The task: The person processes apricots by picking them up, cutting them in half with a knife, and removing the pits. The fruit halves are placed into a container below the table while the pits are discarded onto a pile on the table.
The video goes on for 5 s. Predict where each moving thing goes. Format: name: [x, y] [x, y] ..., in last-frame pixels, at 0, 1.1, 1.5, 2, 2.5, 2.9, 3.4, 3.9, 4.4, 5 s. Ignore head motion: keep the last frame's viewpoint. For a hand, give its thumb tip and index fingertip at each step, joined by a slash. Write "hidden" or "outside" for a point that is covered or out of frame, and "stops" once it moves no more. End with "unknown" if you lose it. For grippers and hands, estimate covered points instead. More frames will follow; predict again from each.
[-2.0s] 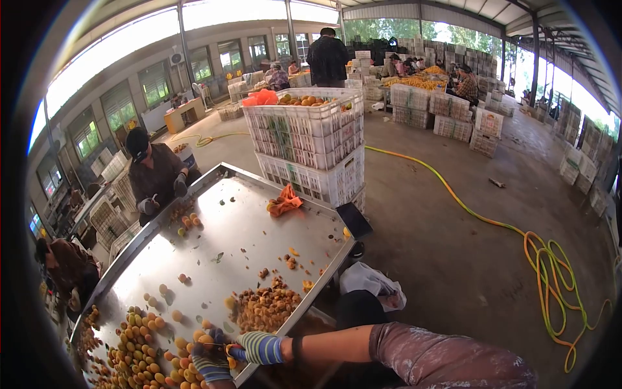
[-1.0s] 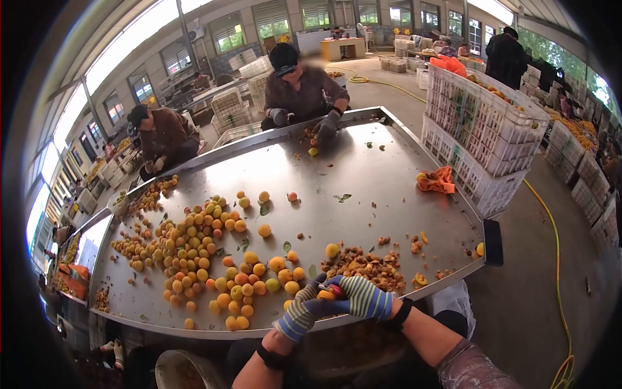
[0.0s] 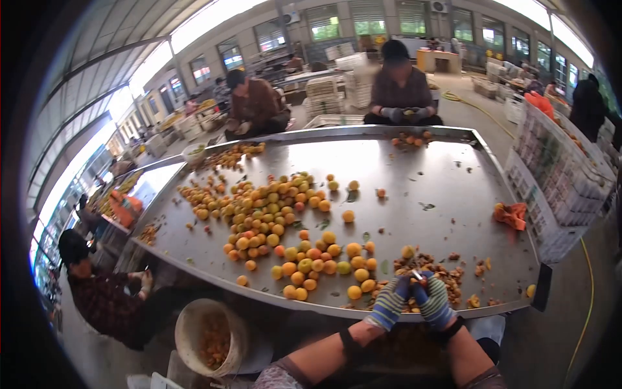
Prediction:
red-handled curved knife: [417, 275] [405, 280] [468, 256] [461, 257] [479, 260] [479, 263] [474, 265] [430, 275] [452, 267] [473, 265]
orange apricot: [407, 280] [390, 276] [414, 300] [422, 303] [432, 304] [434, 302] [430, 298] [415, 286] [418, 292] [424, 290]
left hand: [406, 277]/[415, 279] [377, 266]/[390, 266] [408, 279]/[418, 291] [415, 281]/[424, 290] [427, 279]/[435, 295] [428, 280]/[434, 294] [419, 274]/[434, 287] [405, 264]/[418, 276] [409, 267]/[419, 280] [415, 273]/[427, 280]
right hand: [416, 283]/[414, 278] [401, 289]/[408, 287] [457, 255]/[451, 268] [451, 257]/[441, 270] [469, 259]/[458, 274] [471, 258]/[467, 277] [467, 257]/[464, 275] [426, 287]/[433, 281] [444, 278]/[450, 275] [464, 270]/[461, 283]

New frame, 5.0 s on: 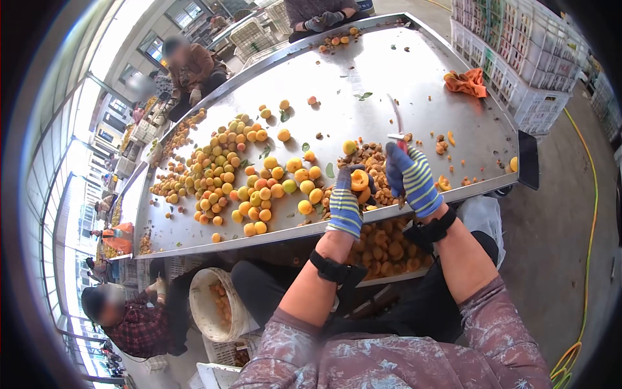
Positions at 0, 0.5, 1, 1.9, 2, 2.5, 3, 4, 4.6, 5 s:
red-handled curved knife: [400, 137] [429, 127] [431, 130] [431, 134] [435, 135] [441, 130] [431, 131] [394, 140] [387, 149] [391, 142]
orange apricot: [361, 183] [393, 206] [390, 199] [395, 192] [395, 192] [380, 194] [367, 203] hidden hidden hidden
left hand: [340, 166]/[362, 170] [386, 182]/[392, 182] [368, 175]/[388, 179] [398, 180]/[390, 181] [373, 173]/[392, 179] [376, 185]/[379, 175] [357, 180]/[374, 185] [340, 241]/[347, 247] [300, 207]/[303, 214] [295, 162]/[295, 158]
right hand: [388, 146]/[393, 163] [418, 127]/[416, 153] [417, 130]/[416, 156] [418, 132]/[416, 153] [421, 132]/[420, 153] [430, 127]/[427, 147] [425, 128]/[417, 146] [390, 147]/[389, 157] [384, 152]/[385, 160] [388, 147]/[391, 153]

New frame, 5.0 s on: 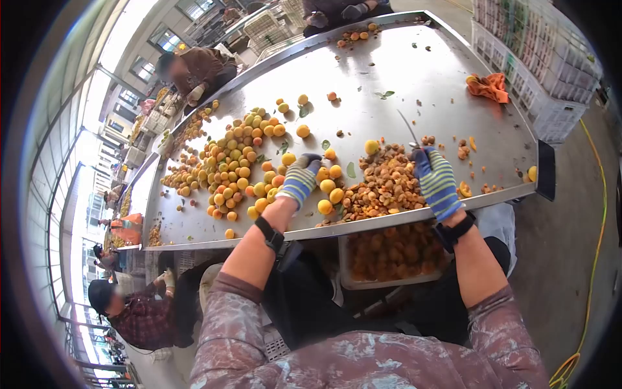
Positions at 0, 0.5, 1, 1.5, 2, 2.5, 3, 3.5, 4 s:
red-handled curved knife: [419, 147] [401, 151] [390, 158] [375, 168] [370, 171] [372, 167] [369, 172] [371, 183] [374, 178]
yellow-orange apricot: [315, 164] [315, 164] [313, 169] [356, 182] [360, 183] [355, 174] [351, 171] [356, 173] [361, 169]
left hand: [317, 161]/[317, 157] [316, 165]/[313, 153] [314, 156]/[311, 159] [340, 168]/[357, 169] [347, 169]/[358, 168] [356, 168]/[358, 163] [333, 161]/[349, 160] [344, 158]/[353, 156] [349, 162]/[367, 161]
right hand: [416, 152]/[417, 157] [404, 156]/[407, 161] [389, 168]/[392, 172] [378, 174]/[375, 184] [370, 178]/[377, 180] [364, 182]/[368, 190] [373, 174]/[374, 198] [370, 185]/[377, 195] [375, 183]/[382, 188]

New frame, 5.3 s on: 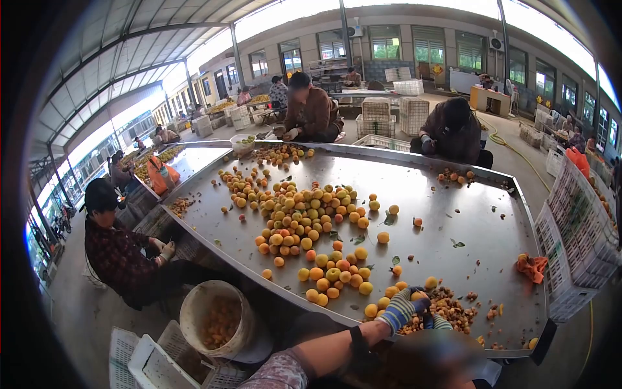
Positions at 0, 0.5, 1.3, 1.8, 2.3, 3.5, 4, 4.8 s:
red-handled curved knife: hidden hidden [430, 310] [430, 309] [445, 310] [456, 306] [430, 309] [498, 300]
yellow-orange apricot: [419, 299] [423, 299] [421, 299] [424, 301] [435, 311] [444, 317] [416, 304] [453, 333]
left hand: [428, 299]/[427, 296] [429, 298]/[427, 294] [430, 304]/[419, 282] [431, 305]/[423, 286] [429, 304]/[434, 306] [445, 324]/[441, 316] [409, 292]/[421, 293] [454, 319]/[454, 322]
right hand: [428, 316]/[430, 323] [430, 315]/[433, 321] [429, 317]/[429, 322] [426, 320]/[421, 328] [434, 316]/[443, 307] [456, 305]/[444, 311] [427, 314]/[427, 314] [491, 296]/[480, 308]

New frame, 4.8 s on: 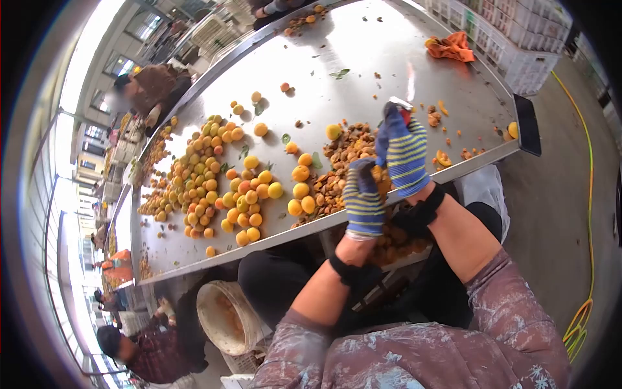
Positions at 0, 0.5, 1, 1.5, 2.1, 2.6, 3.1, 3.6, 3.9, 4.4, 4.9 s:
red-handled curved knife: [405, 104] [411, 112] [405, 131] [421, 118] [419, 116] [398, 120] [387, 121] [358, 141] [339, 159] [343, 166] [350, 173]
yellow-orange apricot: [381, 180] [376, 173] [368, 179] [356, 193] [352, 208] hidden hidden hidden hidden hidden hidden
yellow-orange apricot: [300, 173] [300, 173] [300, 173] [300, 173] [300, 173] [300, 173] [300, 173] [299, 164] [310, 177] [330, 178] [339, 183]
left hand: [364, 164]/[375, 163] [383, 163]/[380, 159] [378, 180]/[373, 165] [337, 163]/[353, 175] [340, 180]/[359, 186] [347, 231]/[355, 223] [291, 186]/[279, 170] [298, 163]/[296, 157] [292, 170]/[308, 161] [309, 169]/[328, 170] [322, 173]/[334, 176]
right hand: [389, 106]/[387, 130] [396, 110]/[398, 128] [394, 126]/[394, 143] [410, 110]/[412, 135] [407, 111]/[412, 133] [392, 115]/[388, 135] [383, 122]/[378, 140] [360, 147]/[357, 155] [345, 166]/[342, 177] [345, 173]/[346, 179] [346, 181]/[352, 187]

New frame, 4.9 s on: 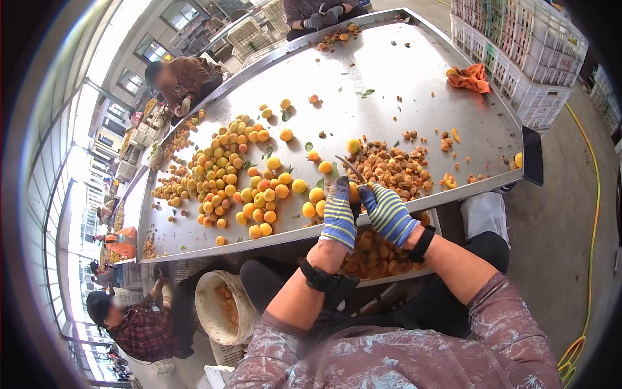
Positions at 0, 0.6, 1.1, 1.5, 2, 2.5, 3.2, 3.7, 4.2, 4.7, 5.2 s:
yellow-orange apricot: [353, 192] [347, 183] [350, 186] [351, 176] [350, 181] [347, 183] [349, 180] [348, 180] [348, 179] [353, 182] [342, 178]
left hand: [339, 180]/[349, 184] [328, 172]/[347, 173] [334, 174]/[344, 174] [336, 170]/[363, 170] [336, 179]/[357, 173] [327, 176]/[347, 172] [332, 171]/[354, 173] [354, 177]/[353, 172] [342, 176]/[344, 168] [345, 174]/[351, 172] [336, 173]/[342, 169]
right hand: [360, 188]/[364, 195] [366, 180]/[363, 205] [361, 198]/[370, 206] [365, 190]/[373, 195] [363, 195]/[373, 198] [364, 193]/[376, 199] [365, 196]/[375, 196] [360, 192]/[369, 209] [367, 187]/[374, 195] [363, 195]/[377, 198] [366, 189]/[371, 199]

